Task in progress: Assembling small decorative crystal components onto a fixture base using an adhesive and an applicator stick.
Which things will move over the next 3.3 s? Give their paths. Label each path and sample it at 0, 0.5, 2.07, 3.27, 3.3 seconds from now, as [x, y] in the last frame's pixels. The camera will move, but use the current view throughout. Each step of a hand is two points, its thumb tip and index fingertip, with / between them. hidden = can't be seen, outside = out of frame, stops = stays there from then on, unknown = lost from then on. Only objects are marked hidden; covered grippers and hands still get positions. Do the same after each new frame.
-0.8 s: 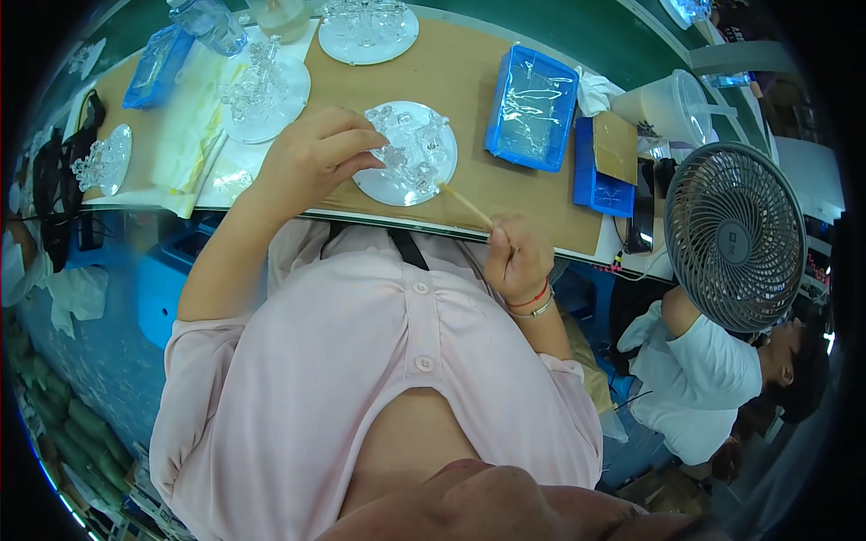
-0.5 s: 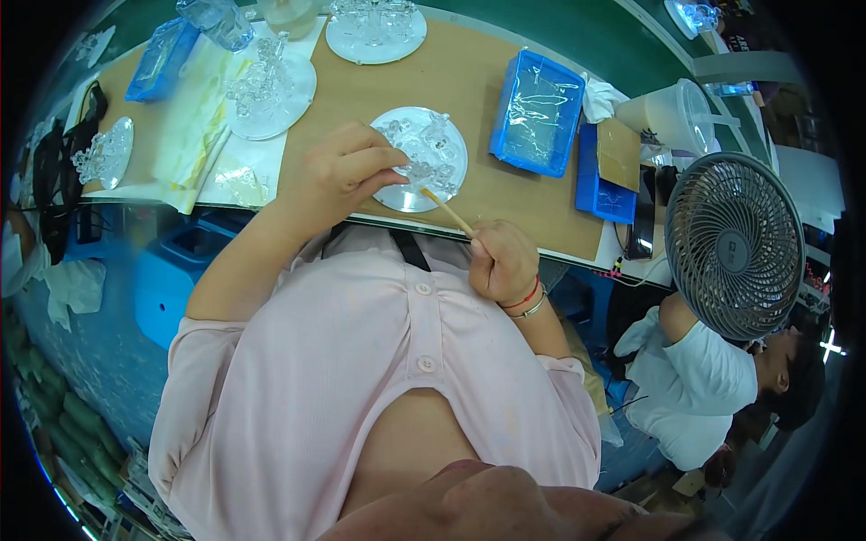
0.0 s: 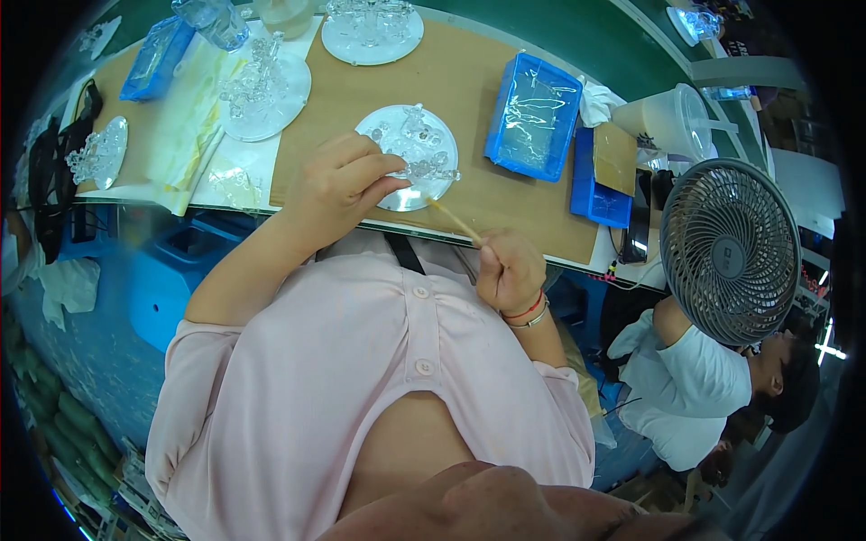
wooden applicator stick: [459, 223] [538, 165] [445, 212] [492, 170] [493, 177]
white round base with crystal ornament: [406, 157] [415, 134] [409, 152] stops
left hand: [400, 183]/[399, 166] [404, 151]/[403, 125] [404, 179]/[405, 163] [408, 186]/[409, 170] [407, 187]/[409, 171]
right hand: [484, 242]/[485, 243] [567, 174]/[567, 173] [473, 232]/[474, 231] [513, 187]/[512, 185] [512, 191]/[511, 188]

